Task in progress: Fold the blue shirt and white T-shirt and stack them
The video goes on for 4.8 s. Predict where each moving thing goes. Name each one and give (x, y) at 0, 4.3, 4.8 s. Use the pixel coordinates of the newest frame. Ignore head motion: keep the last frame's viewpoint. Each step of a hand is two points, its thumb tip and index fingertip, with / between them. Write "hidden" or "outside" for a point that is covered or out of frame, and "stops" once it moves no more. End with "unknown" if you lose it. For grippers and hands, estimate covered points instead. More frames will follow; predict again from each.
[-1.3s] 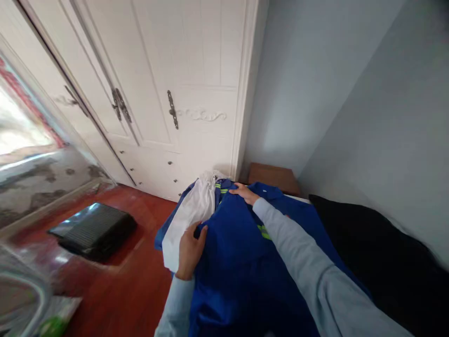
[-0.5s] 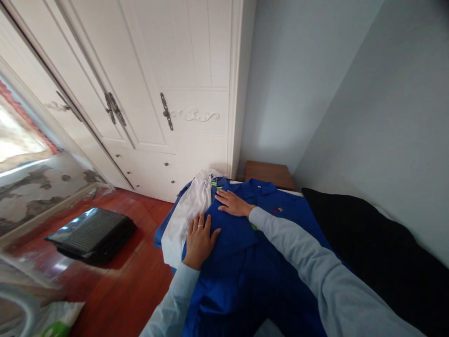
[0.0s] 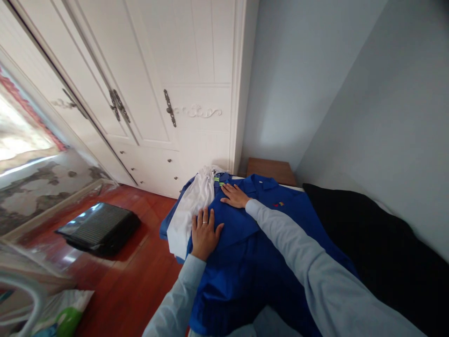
royal blue shirt: (251, 251) (267, 222) (260, 217)
left hand: (221, 223)/(212, 209) (206, 167)/(200, 170) (219, 168)/(215, 172)

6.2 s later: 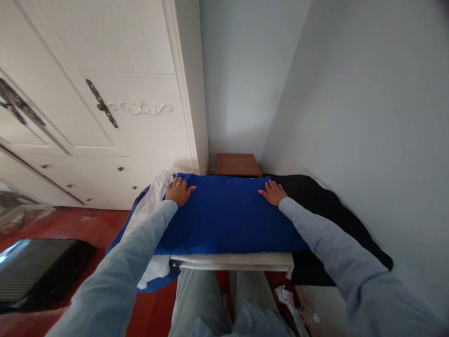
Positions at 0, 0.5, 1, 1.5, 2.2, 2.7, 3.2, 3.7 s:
left hand: (197, 186)/(189, 180) (213, 198)/(209, 190) (179, 205)/(169, 197) (155, 246)/(141, 241) (150, 249)/(142, 245) (143, 251)/(140, 246) stops
right hand: (257, 189)/(263, 182) (227, 214)/(230, 203) (300, 244)/(302, 232) (304, 246)/(302, 238) (300, 244)/(306, 236) (304, 236)/(305, 240) stops

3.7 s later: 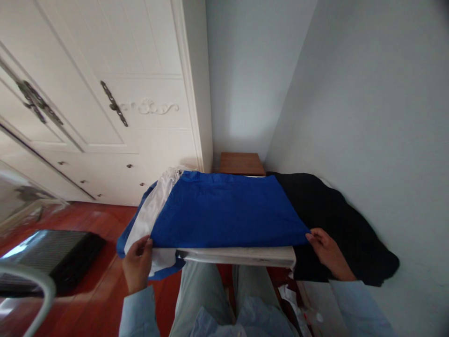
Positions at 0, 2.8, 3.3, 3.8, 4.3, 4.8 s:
royal blue shirt: (229, 211) (260, 207) (374, 296) (349, 242) (312, 234) (314, 234)
left hand: (151, 241)/(149, 237) (190, 208)/(186, 205) (259, 204)/(257, 199) (278, 154)/(278, 150) (269, 162)/(268, 165) (311, 210)/(308, 196)
right hand: (305, 233)/(308, 237) (292, 170)/(300, 172) unknown

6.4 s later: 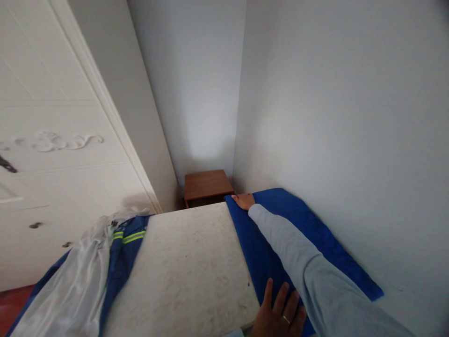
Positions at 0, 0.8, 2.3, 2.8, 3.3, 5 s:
royal blue shirt: (288, 248) (285, 248) (295, 269) stops
white T-shirt with CHINA print: (76, 281) (76, 281) (76, 281) (76, 281) outside hidden
left hand: (299, 325)/(303, 307) outside/(308, 318) outside/(215, 315) outside (64, 314)/(68, 316) unknown
right hand: (231, 195)/(236, 199) (265, 193)/(271, 189) (292, 222)/(297, 215) (273, 277)/(268, 269) outside outside

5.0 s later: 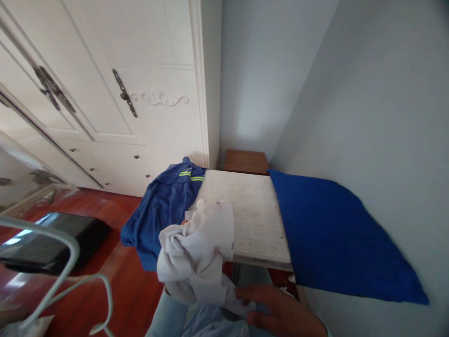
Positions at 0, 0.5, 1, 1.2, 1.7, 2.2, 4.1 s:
white T-shirt with CHINA print: hidden (188, 276) (197, 265) (221, 258) (242, 215) (236, 229) (235, 223)
right hand: (249, 321)/(235, 292) (231, 249)/(233, 219) (265, 233)/(270, 231) (308, 228)/(313, 223) (313, 173)/(319, 163) (269, 204)/(268, 204) unknown

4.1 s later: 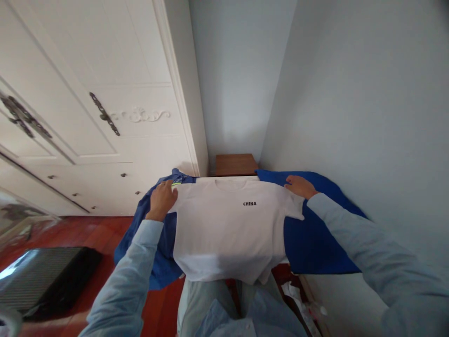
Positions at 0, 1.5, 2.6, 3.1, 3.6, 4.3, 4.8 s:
left hand: (175, 189)/(174, 183) (175, 191)/(172, 193) unknown

